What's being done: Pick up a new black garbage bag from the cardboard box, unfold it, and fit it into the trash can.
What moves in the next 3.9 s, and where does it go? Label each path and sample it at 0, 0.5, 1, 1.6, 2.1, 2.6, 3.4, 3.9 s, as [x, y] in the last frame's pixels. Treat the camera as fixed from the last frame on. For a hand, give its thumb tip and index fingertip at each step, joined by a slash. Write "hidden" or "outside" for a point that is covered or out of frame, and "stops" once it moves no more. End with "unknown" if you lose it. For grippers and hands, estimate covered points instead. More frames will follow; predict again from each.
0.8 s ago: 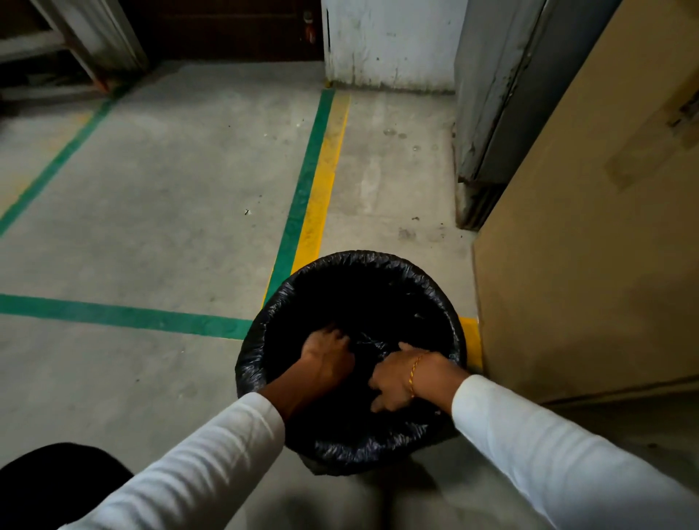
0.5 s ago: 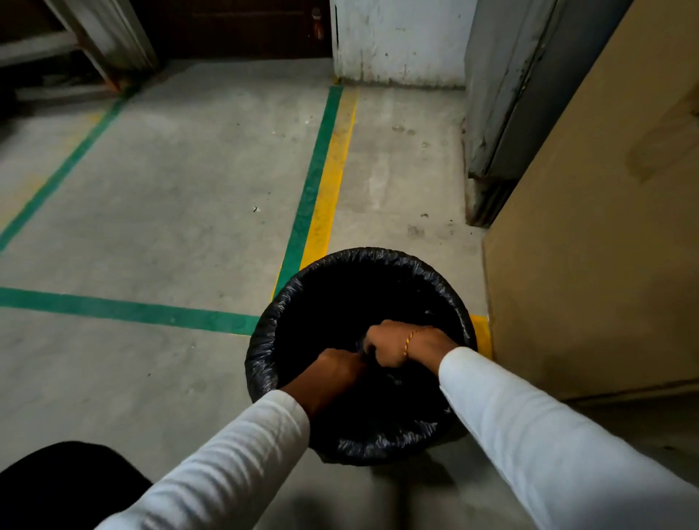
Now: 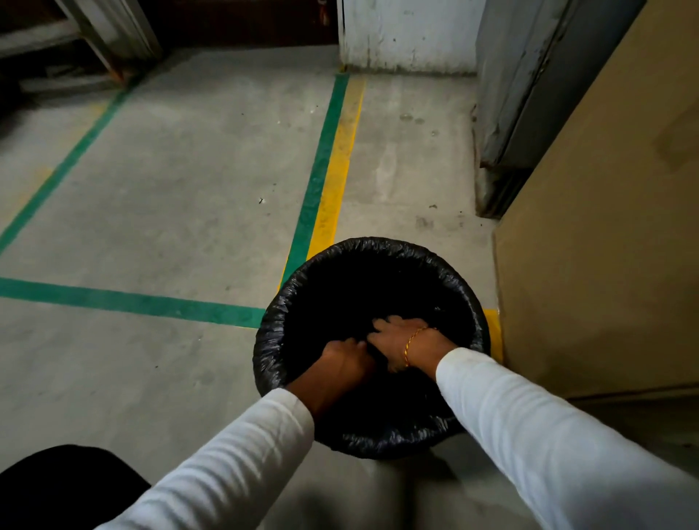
left hand: [370, 356]/[372, 346] [359, 369]/[358, 353] [372, 397]/[355, 397] [373, 387]/[369, 377] [344, 293]/[354, 278] [267, 294]/[313, 304] [285, 337]/[300, 332] [297, 368]/[300, 350]
right hand: [389, 365]/[373, 337] [396, 389]/[386, 355] [374, 323]/[365, 334] [376, 342]/[360, 335] [384, 275]/[377, 273] [478, 264]/[439, 275] [465, 329]/[462, 340] [470, 333]/[450, 327]

